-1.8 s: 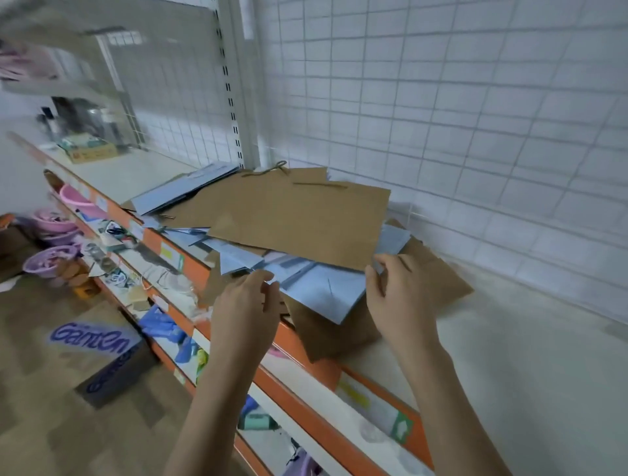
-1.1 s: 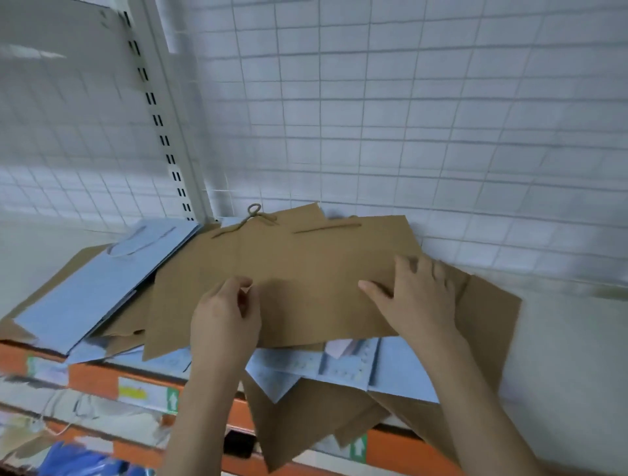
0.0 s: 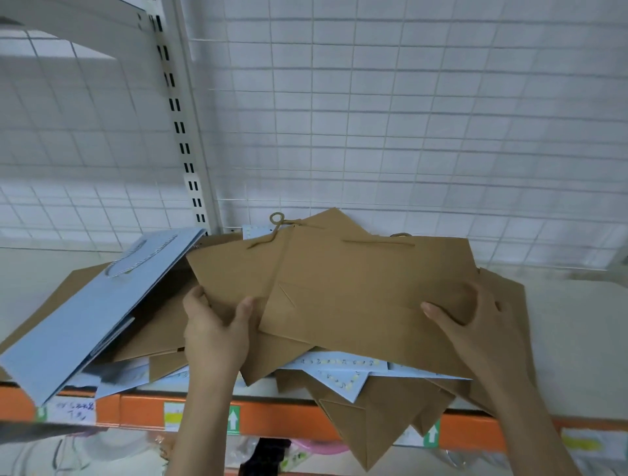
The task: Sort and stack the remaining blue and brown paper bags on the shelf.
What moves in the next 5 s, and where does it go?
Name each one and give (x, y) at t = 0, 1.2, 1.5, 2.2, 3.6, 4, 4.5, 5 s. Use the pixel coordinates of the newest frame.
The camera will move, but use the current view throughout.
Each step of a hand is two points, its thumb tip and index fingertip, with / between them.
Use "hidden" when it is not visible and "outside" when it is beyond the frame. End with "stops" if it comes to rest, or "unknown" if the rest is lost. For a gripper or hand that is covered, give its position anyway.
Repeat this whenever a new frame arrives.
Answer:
wide brown paper bag with cord handle: (373, 299) (468, 296) (577, 315) outside outside outside outside outside
wide brown paper bag with looped cord handle: (245, 285) (359, 283) (470, 297) (575, 311) hidden hidden hidden hidden
left hand: (251, 296)/(206, 281) (342, 276)/(341, 266) (438, 283)/(422, 262) (531, 292)/(500, 267) (595, 311)/(627, 325) (589, 328)/(566, 326) (582, 306)/(550, 298) (397, 300)/(388, 288)
right hand: (424, 302)/(466, 279) (536, 315)/(579, 296) outside outside outside outside outside (499, 310)/(494, 300)

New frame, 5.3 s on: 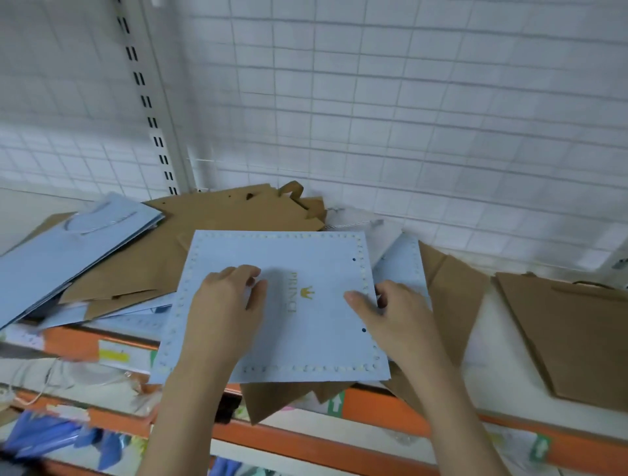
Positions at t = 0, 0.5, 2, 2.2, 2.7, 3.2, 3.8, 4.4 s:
blue PRINCE bag without handle: (277, 304) (290, 309) (356, 359) (430, 398) (527, 399) (554, 369) outside outside
small brown paper bag: (260, 216) (260, 216) (317, 234) (385, 268) (475, 270) (508, 255) (572, 280) outside
left hand: (259, 279)/(256, 272) (214, 288)/(212, 281) (268, 234)/(243, 255) (383, 297)/(357, 300) (559, 333)/(484, 311) (600, 306)/(551, 293) outside outside
right hand: (349, 289)/(370, 306) (344, 255)/(355, 250) (411, 292)/(435, 329) (542, 334)/(578, 378) outside outside outside outside

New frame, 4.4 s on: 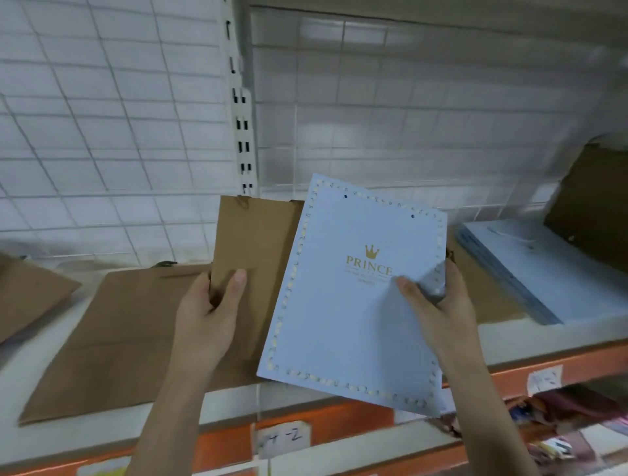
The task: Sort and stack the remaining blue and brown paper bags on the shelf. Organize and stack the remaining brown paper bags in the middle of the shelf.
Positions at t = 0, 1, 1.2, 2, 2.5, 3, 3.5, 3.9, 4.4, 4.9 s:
blue PRINCE bag without handle: (361, 292) (491, 287) (538, 282) (504, 282) (518, 254) stops
small brown paper bag: (255, 280) (383, 278) (411, 277) (421, 285) (414, 270) stops
left hand: (239, 267)/(242, 282) (401, 260)/(379, 247) (433, 258)/(409, 246) (453, 272)/(428, 277) (409, 283)/(389, 283) outside outside outside outside outside
right hand: (400, 280)/(422, 256) (545, 258)/(548, 242) (584, 249)/(583, 237) (557, 255)/(563, 248) (501, 265)/(501, 262) (202, 411)/(204, 390) outside outside outside outside

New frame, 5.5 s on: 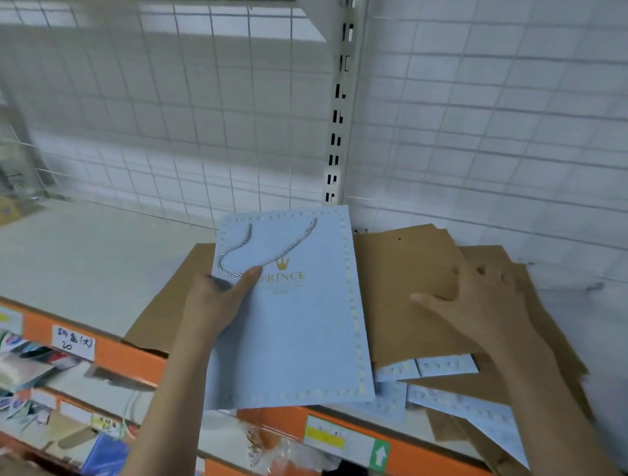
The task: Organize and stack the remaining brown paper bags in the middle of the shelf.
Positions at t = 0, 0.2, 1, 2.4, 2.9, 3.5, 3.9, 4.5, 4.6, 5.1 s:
blue PRINCE bag with rope handle: (289, 309) (314, 322) (621, 391) outside outside outside outside outside outside hidden
wide brown paper bag with punched holes: (407, 294) (424, 298) outside outside outside outside stops
left hand: (258, 267)/(221, 293) (282, 293)/(255, 286) (544, 347)/(515, 321) outside outside outside outside outside outside outside
right hand: (412, 295)/(456, 269) (416, 300)/(483, 267) outside outside outside outside outside outside outside outside

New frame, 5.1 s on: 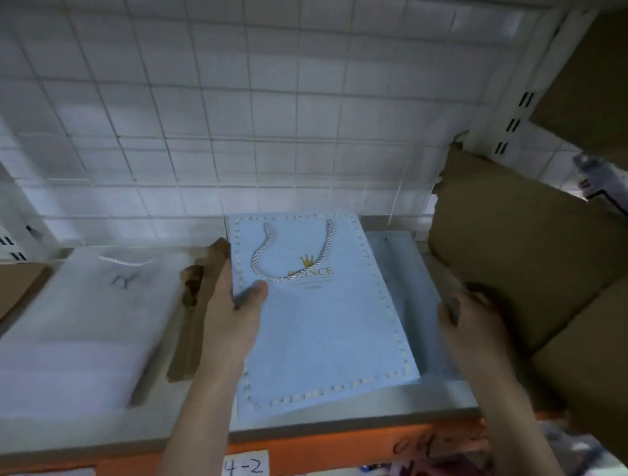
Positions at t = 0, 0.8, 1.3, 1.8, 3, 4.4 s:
blue PRINCE bag with rope handle: (316, 309) (387, 308) (354, 321) hidden hidden hidden
left hand: (262, 283)/(255, 248) (329, 279)/(316, 285) (63, 384)/(67, 381) outside outside outside
right hand: (445, 301)/(443, 305) (437, 286)/(437, 289) (226, 330)/(241, 332) outside outside outside

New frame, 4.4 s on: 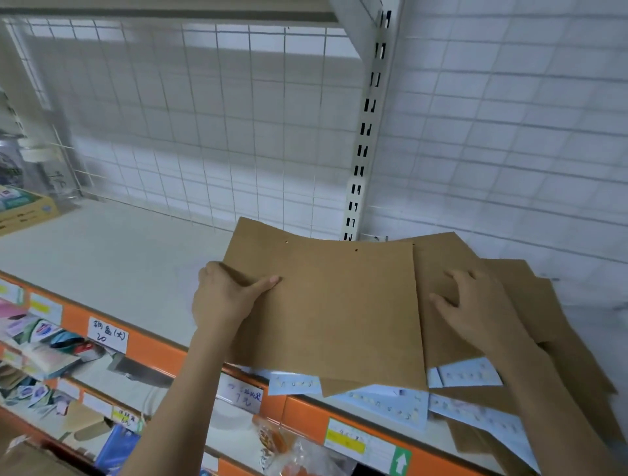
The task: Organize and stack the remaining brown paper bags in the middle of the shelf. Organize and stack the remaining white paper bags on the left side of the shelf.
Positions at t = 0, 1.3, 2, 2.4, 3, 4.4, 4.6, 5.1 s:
wide brown paper bag with punched holes: (324, 309) (563, 368) (624, 405) outside outside outside outside outside
wide brown paper bag with punched holes: (446, 294) outside outside outside outside hidden hidden hidden
left hand: (276, 272)/(228, 274) (535, 360)/(495, 325) outside/(617, 343) outside outside outside outside (547, 372)/(523, 354)
right hand: (431, 295)/(445, 271) outside outside outside outside outside outside outside

